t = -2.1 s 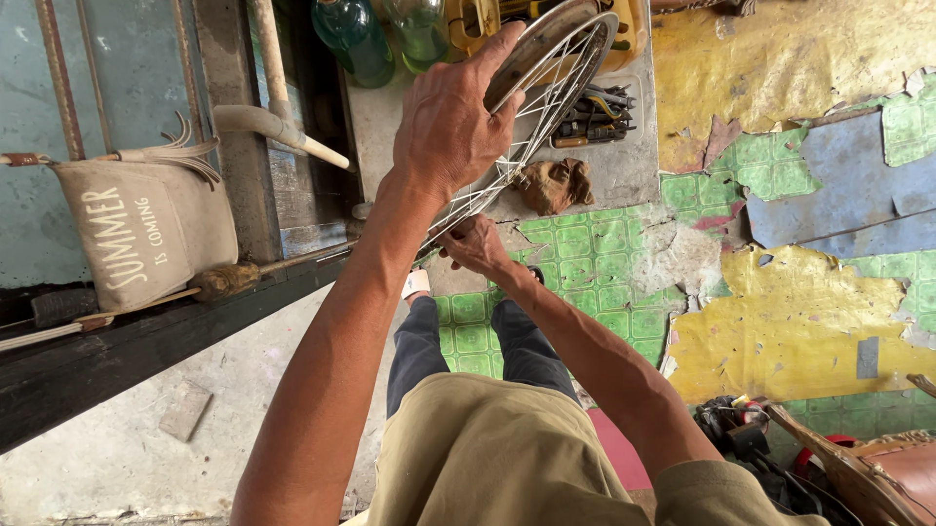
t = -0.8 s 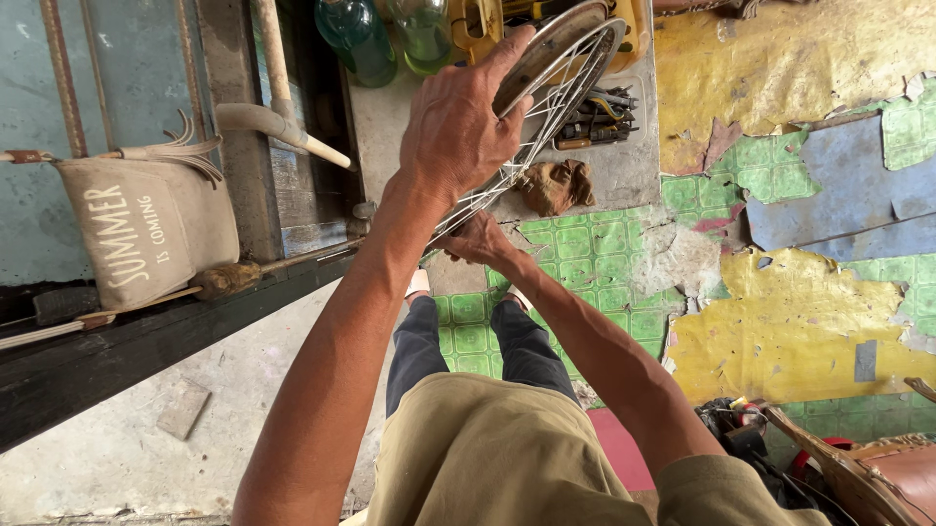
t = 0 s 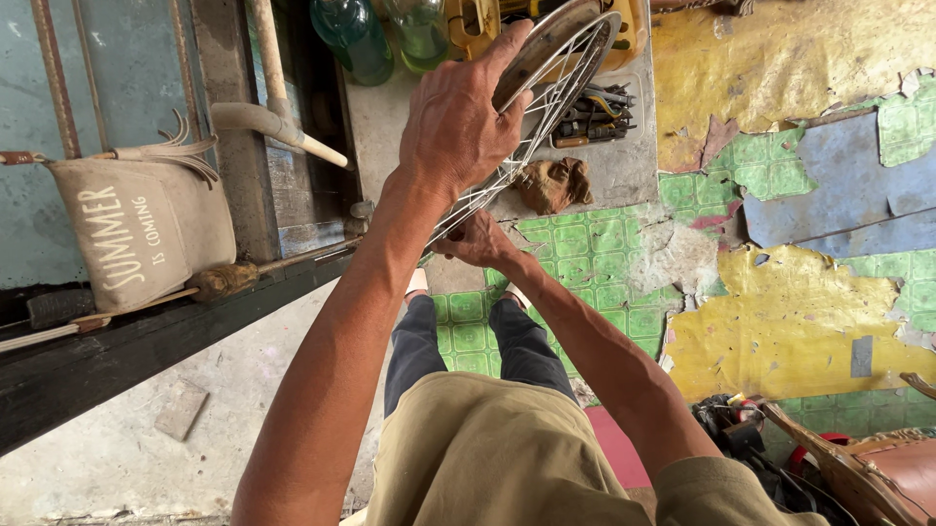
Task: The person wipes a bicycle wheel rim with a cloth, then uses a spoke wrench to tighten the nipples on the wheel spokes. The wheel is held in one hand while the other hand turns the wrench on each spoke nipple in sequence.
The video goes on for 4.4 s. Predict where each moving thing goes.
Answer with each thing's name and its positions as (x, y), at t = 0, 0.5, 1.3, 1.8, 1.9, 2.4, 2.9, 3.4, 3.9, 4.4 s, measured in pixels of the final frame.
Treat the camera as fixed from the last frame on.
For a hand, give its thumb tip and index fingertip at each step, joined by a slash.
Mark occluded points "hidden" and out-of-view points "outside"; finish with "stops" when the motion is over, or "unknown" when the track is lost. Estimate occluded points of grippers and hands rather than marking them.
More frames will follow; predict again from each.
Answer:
right hand: (433, 245)/(440, 242) (438, 240)/(427, 232) (445, 226)/(448, 229) (437, 228)/(445, 247) (438, 229)/(444, 247) (436, 229)/(444, 246) (442, 223)/(445, 231) (459, 208)/(451, 223) (470, 196)/(467, 210) (468, 198)/(466, 207)

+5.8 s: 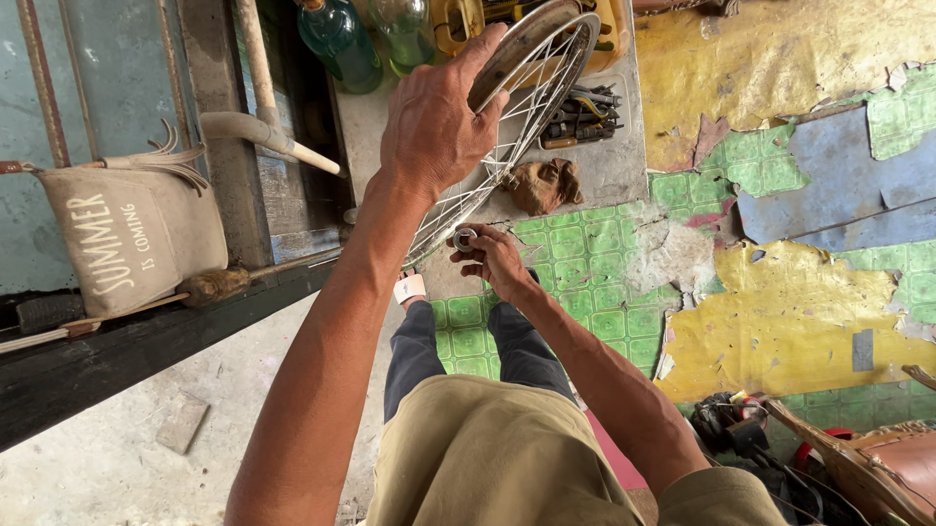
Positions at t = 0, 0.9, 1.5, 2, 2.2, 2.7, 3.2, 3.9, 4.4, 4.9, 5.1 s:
spoked metal bicycle wheel: (484, 145) (486, 146) (498, 154) (476, 154) (460, 149) (480, 130) (480, 117) (471, 110) (473, 112) (455, 139) (441, 155)
small round metal spoke wrench: (465, 238) (489, 253) (492, 212) (467, 214) (452, 211) (458, 200) (464, 190) hidden hidden hidden hidden
left hand: (503, 96)/(497, 25) (506, 98)/(500, 27) (511, 131)/(514, 55) (494, 132)/(484, 50) (455, 137)/(441, 63) (481, 113)/(460, 50) (478, 91)/(455, 28) (468, 81)/(443, 15) (471, 82)/(446, 18) (476, 94)/(446, 21) (467, 121)/(434, 48)
right hand: (472, 235)/(456, 226) (475, 222)/(480, 228) (468, 192)/(478, 200) (441, 201)/(446, 199) (422, 196)/(428, 208) (446, 183)/(477, 168) (441, 178)/(451, 181) (483, 152)/(504, 132) (483, 152)/(505, 125) (460, 175)/(476, 172) (443, 197)/(461, 206)

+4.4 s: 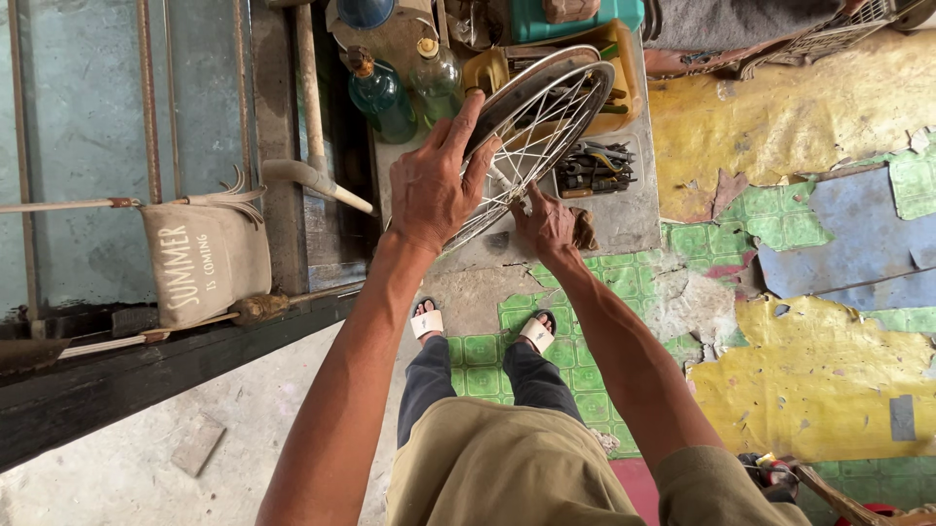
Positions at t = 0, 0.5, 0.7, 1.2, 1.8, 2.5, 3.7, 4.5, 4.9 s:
spoked metal bicycle wheel: (497, 164) (480, 187) (466, 201) (496, 173) (505, 168) (493, 165) stops
small round metal spoke wrench: hidden hidden hidden hidden (487, 243) (479, 265) (463, 260) (449, 265) (447, 262)
left hand: (496, 141)/(478, 89) (501, 151)/(477, 90) (491, 174)/(466, 113) (473, 178)/(452, 126) (486, 161)/(465, 136) (495, 126)/(474, 99) (497, 130)/(476, 96) (497, 137)/(474, 101) (494, 138)/(472, 104)
right hand: (506, 199)/(527, 175) (483, 219)/(498, 217) (466, 239)/(482, 247) (459, 226)/(476, 246) (462, 231)/(471, 237) (475, 235)/(471, 232) (470, 264)/(455, 250) (447, 248)/(441, 241) (443, 249)/(438, 238)

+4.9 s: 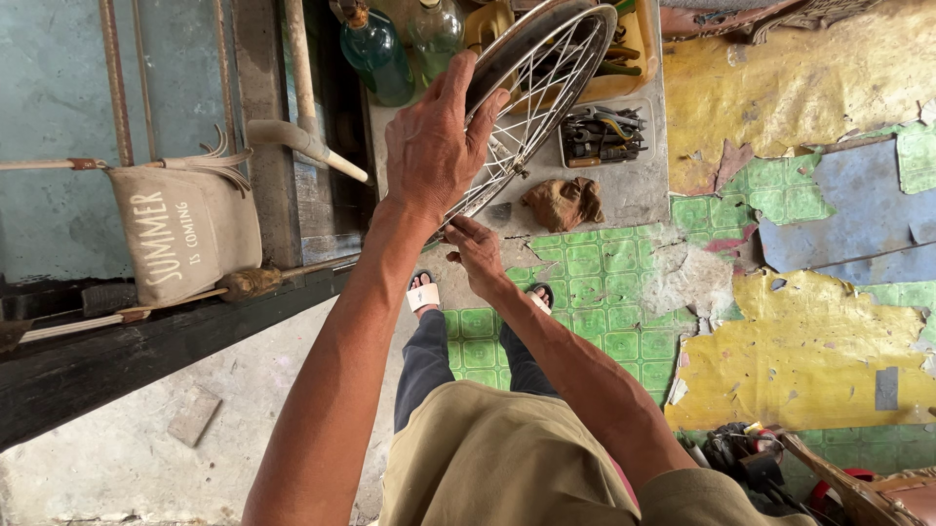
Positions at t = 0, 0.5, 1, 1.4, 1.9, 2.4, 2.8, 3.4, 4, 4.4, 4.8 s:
left hand: (502, 97)/(477, 58) (505, 99)/(477, 52) (511, 104)/(487, 64) (513, 107)/(489, 63) (523, 109)/(495, 61) (518, 108)/(490, 62) (521, 106)/(493, 59) (511, 98)/(489, 56) (515, 100)/(493, 59) (521, 104)/(496, 57) (522, 107)/(494, 60)
right hand: (442, 220)/(436, 208) (440, 217)/(431, 221) (443, 220)/(436, 225) (445, 220)/(440, 230) (440, 218)/(437, 222) stops

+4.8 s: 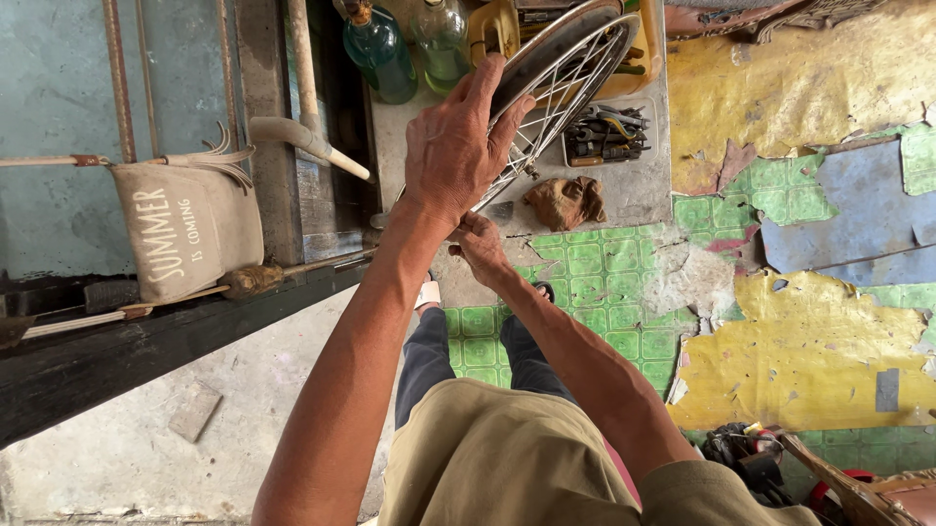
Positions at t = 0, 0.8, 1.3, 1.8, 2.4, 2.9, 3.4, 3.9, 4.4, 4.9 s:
left hand: (525, 105)/(498, 58) (529, 108)/(504, 61) (530, 107)/(503, 61) (527, 108)/(502, 59) (527, 109)/(501, 59) (494, 144)/(472, 116) (514, 132)/(493, 122) (528, 154)/(485, 159) (529, 155)/(482, 164) (527, 162)/(477, 165)
right hand: (434, 225)/(434, 215) (445, 221)/(443, 224) (439, 221)/(436, 227) (439, 221)/(433, 224) (442, 228)/(437, 226) (438, 234)/(434, 228) (460, 212)/(464, 209) (468, 216)/(477, 222) (474, 213)/(475, 212) (470, 217)/(482, 228)

